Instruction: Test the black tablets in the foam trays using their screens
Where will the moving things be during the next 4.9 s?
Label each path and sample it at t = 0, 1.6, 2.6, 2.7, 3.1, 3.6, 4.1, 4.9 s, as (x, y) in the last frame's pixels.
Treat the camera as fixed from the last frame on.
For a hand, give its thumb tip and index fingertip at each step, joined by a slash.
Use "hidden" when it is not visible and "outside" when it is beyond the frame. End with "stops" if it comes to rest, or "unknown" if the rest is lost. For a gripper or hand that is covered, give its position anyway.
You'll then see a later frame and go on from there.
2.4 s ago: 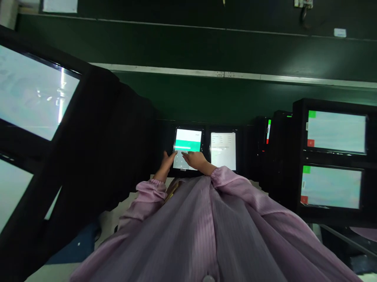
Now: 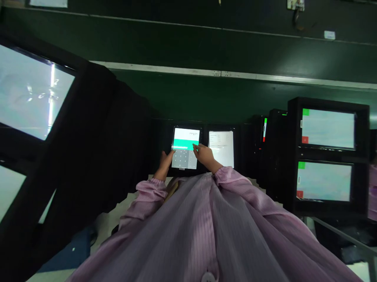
right hand: (193, 147)/(191, 145) (222, 168)/(217, 164) (215, 165)/(212, 164) (219, 161)/(216, 159) (228, 154)/(230, 157) (230, 155)/(227, 155) (227, 149)/(224, 146) (220, 154)/(216, 152)

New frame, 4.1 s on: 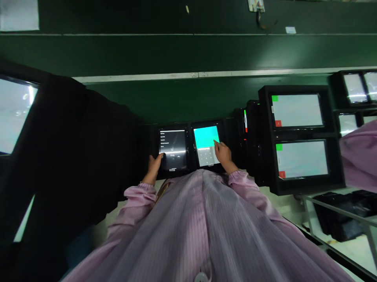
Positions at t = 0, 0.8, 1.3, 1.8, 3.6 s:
left hand: (161, 153)/(155, 152) (160, 153)/(155, 152) (161, 153)/(155, 152) (161, 153)/(155, 152) (154, 138)/(153, 138)
right hand: (214, 144)/(212, 141) (208, 149)/(205, 148) (206, 150)/(203, 149) (213, 143)/(211, 143) (203, 157)/(200, 155)

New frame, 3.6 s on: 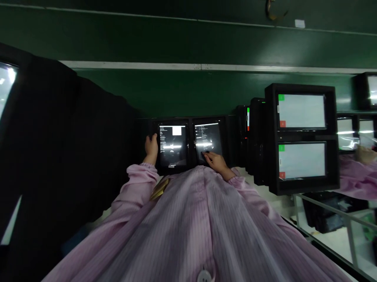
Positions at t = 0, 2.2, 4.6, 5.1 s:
black foam tray with two tablets: (191, 145) (191, 145) outside (340, 133)
right hand: (204, 155)/(200, 152) (220, 147)/(215, 143) (319, 191)/(307, 193) (231, 153)/(229, 159)

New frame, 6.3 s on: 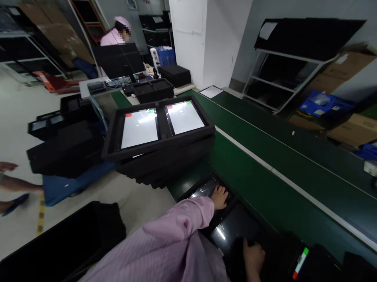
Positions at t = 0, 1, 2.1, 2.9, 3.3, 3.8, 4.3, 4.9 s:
left hand: (225, 205)/(227, 196) (226, 206)/(229, 196) (196, 195)/(196, 187) (186, 211)/(188, 187) (194, 201)/(189, 184) (187, 211)/(187, 186) (193, 203)/(188, 183) (185, 203)/(188, 185)

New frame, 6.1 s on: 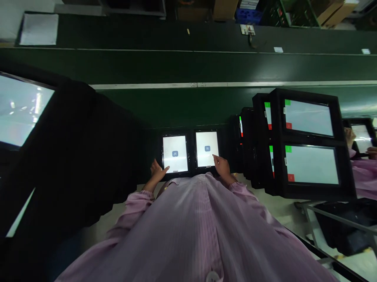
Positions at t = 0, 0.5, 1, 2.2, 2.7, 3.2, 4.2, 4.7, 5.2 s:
right hand: (208, 158)/(209, 157) (209, 149)/(211, 149) (209, 149)/(211, 150) (211, 149)/(213, 150) (209, 148)/(211, 149) (179, 155)/(181, 152) (176, 160)/(178, 157) (181, 153)/(184, 154) (190, 150)/(187, 150)

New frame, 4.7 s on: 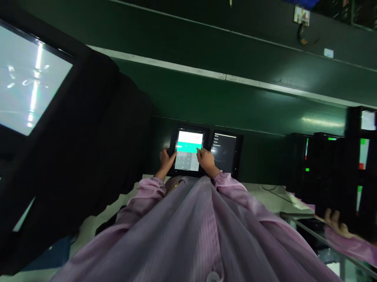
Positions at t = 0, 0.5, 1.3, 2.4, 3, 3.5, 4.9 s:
left hand: (174, 152)/(169, 149) (174, 152)/(169, 149) (176, 139)/(169, 137) (174, 140)/(170, 138) (173, 142)/(170, 138) (178, 145)/(170, 137) (173, 139)/(169, 137)
right hand: (194, 152)/(195, 152) (203, 151)/(199, 149) (214, 160)/(214, 160) (213, 160)/(210, 155) (212, 162)/(210, 158) (221, 161)/(218, 157) (226, 152)/(223, 147)

